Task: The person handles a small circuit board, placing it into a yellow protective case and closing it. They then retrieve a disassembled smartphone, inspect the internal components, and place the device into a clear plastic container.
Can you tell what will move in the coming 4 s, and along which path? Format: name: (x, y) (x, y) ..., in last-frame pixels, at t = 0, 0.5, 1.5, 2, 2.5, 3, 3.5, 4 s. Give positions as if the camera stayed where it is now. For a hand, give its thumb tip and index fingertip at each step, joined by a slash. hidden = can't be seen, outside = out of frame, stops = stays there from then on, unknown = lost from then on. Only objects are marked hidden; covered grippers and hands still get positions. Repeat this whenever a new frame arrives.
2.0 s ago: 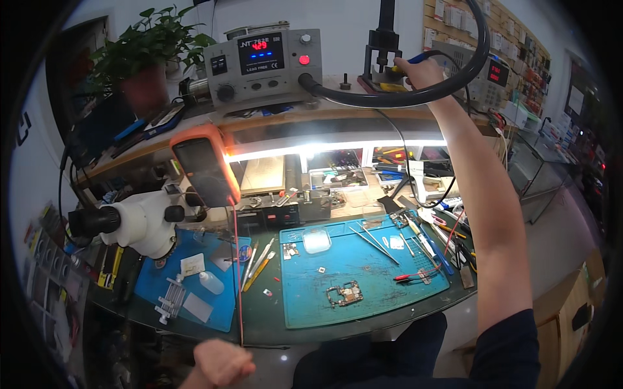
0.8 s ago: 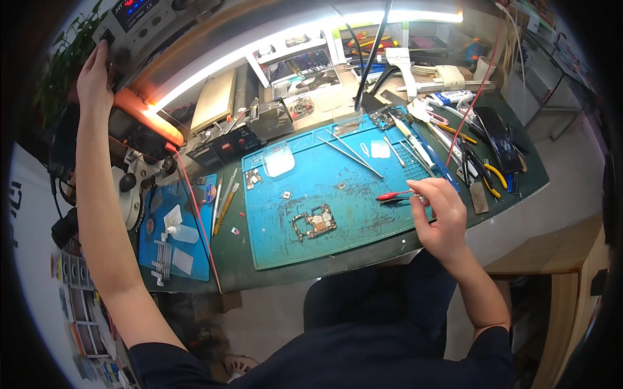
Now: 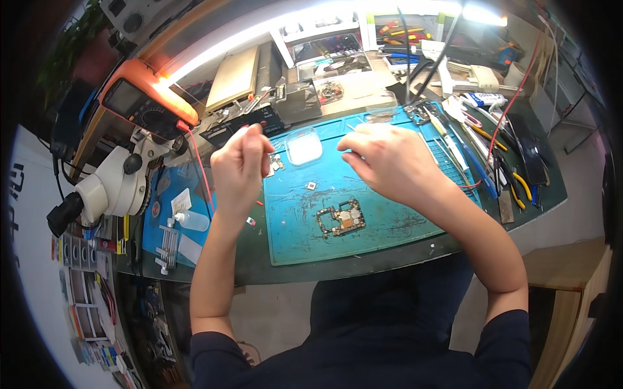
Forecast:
small circuit board: (341, 219) (341, 219) (341, 219) (341, 219) (339, 196) (317, 170) (317, 170) (322, 175)
small square camera module: (311, 185) (311, 185) (318, 189) (324, 179) (330, 168) (336, 157) stops
left hand: (258, 135)/(268, 143) (299, 187)/(300, 177) (315, 194)/(311, 182) (334, 219)/(336, 186) (316, 198)/(326, 185) (299, 172)/(310, 171) (296, 172)/(308, 171) (304, 177)/(311, 171)
right hand: (350, 158)/(353, 154) (363, 161)/(362, 156) (340, 182)/(342, 173) (354, 146)/(354, 141) (362, 133)/(361, 135) (346, 162)/(335, 150) (345, 157)/(336, 155) (345, 158)/(341, 154)

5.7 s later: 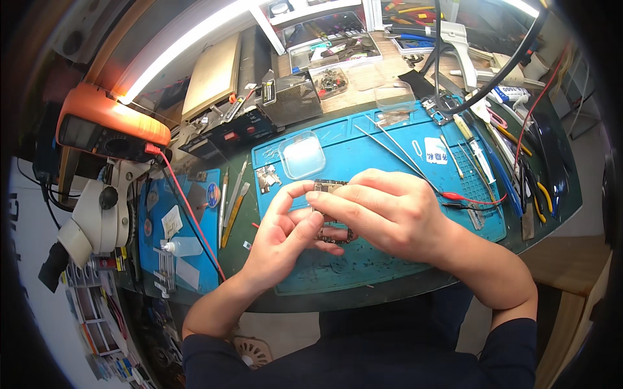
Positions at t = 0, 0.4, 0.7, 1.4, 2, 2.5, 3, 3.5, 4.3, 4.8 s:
small circuit board: (332, 209) (329, 213) (328, 214) (331, 213) (336, 218) (336, 221) (328, 211) (330, 210) (337, 211) (337, 212)
small square camera module: (388, 198) (388, 198) (388, 198) (388, 198) (388, 198) (388, 198) (388, 198) (374, 208) (352, 224) (351, 225)
left hand: (315, 216)/(316, 185) (313, 220)/(313, 188) (316, 222)/(312, 190) (316, 218)/(316, 191) (322, 222)/(322, 194) (322, 224)/(322, 197) (317, 208)/(316, 192) (318, 209)/(317, 193) (335, 226)/(327, 200) (341, 233)/(328, 201)
right hand: (347, 219)/(319, 192) (342, 228)/(319, 203) (342, 230)/(319, 205) (352, 191)/(346, 173) (345, 208)/(336, 185) (343, 212)/(339, 190) (407, 184)/(409, 179) (396, 201)/(400, 195) (361, 233)/(349, 216) unknown

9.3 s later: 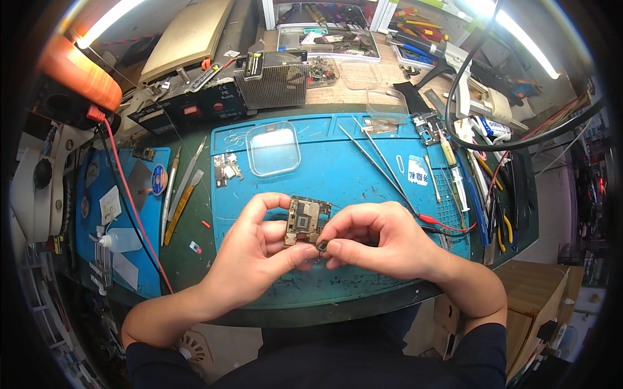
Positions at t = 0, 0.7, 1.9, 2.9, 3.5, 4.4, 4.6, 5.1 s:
small circuit board: (307, 224) (306, 223) (306, 223) (314, 233) (311, 240) (312, 240) (310, 241) (309, 244)
small square camera module: (322, 246) (329, 229) (325, 229) (332, 223) hidden hidden hidden hidden
left hand: (309, 248)/(295, 208) (308, 249)/(293, 204) (306, 247)/(294, 202) (306, 244)/(317, 211) (311, 248)/(323, 215) (306, 238)/(323, 218) (309, 242)/(322, 221) (311, 245)/(320, 224)
right hand: (332, 249)/(323, 244) (341, 232)/(333, 224) (341, 235)/(332, 221) (346, 228)/(334, 212) (336, 247)/(323, 228) stops

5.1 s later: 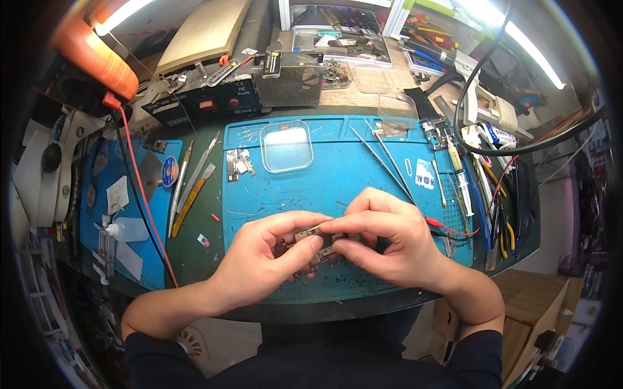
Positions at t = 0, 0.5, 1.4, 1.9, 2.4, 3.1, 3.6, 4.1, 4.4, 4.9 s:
small circuit board: (317, 241) (317, 238) (318, 239) (320, 241) (320, 242) (320, 235) (319, 234) (310, 237) (322, 243) (341, 226)
left hand: (319, 242)/(329, 222) (316, 243)/(325, 219) (316, 245)/(325, 221) (316, 243)/(325, 223) (317, 244)/(326, 224) (316, 245)/(325, 216) (317, 244)/(322, 221) (319, 247)/(319, 225) (331, 252)/(327, 232) (311, 226)/(300, 195)
right hand: (345, 247)/(331, 228) (338, 239)/(331, 210) (335, 239)/(325, 213) (335, 238)/(329, 216) (336, 239)/(328, 217) (344, 233)/(337, 209) (344, 233)/(333, 210) (335, 239)/(329, 220) (340, 240)/(339, 226) (350, 215)/(353, 211)

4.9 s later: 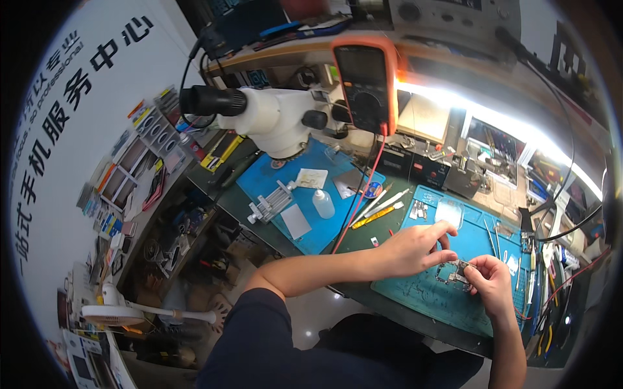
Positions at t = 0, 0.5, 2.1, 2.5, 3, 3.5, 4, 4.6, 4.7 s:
small circuit board: (458, 275) (472, 269) (496, 327) (495, 347) (483, 324) (483, 326) (497, 332) stops
yellow plastic case: (224, 152) (224, 152) (420, 305) (434, 303) (434, 275) (431, 286) stops
orange phone back cover: (218, 147) (218, 147) (435, 288) (457, 287) (475, 232) (447, 194) (366, 226) (396, 245) (396, 245)
left hand: (451, 259)/(452, 240) (223, 156)/(209, 147) (385, 311)/(425, 264) (422, 308)/(454, 270) (466, 236)/(464, 231) (427, 171)/(429, 172) (333, 229)/(336, 213) (374, 296)/(403, 278) (384, 272)/(406, 259)
right hand: (466, 269)/(467, 269) (481, 266)/(482, 264) (505, 327)/(507, 321) (505, 350)/(507, 344) (488, 323)/(490, 317) (488, 324)/(490, 321) (506, 331)/(507, 328) stops

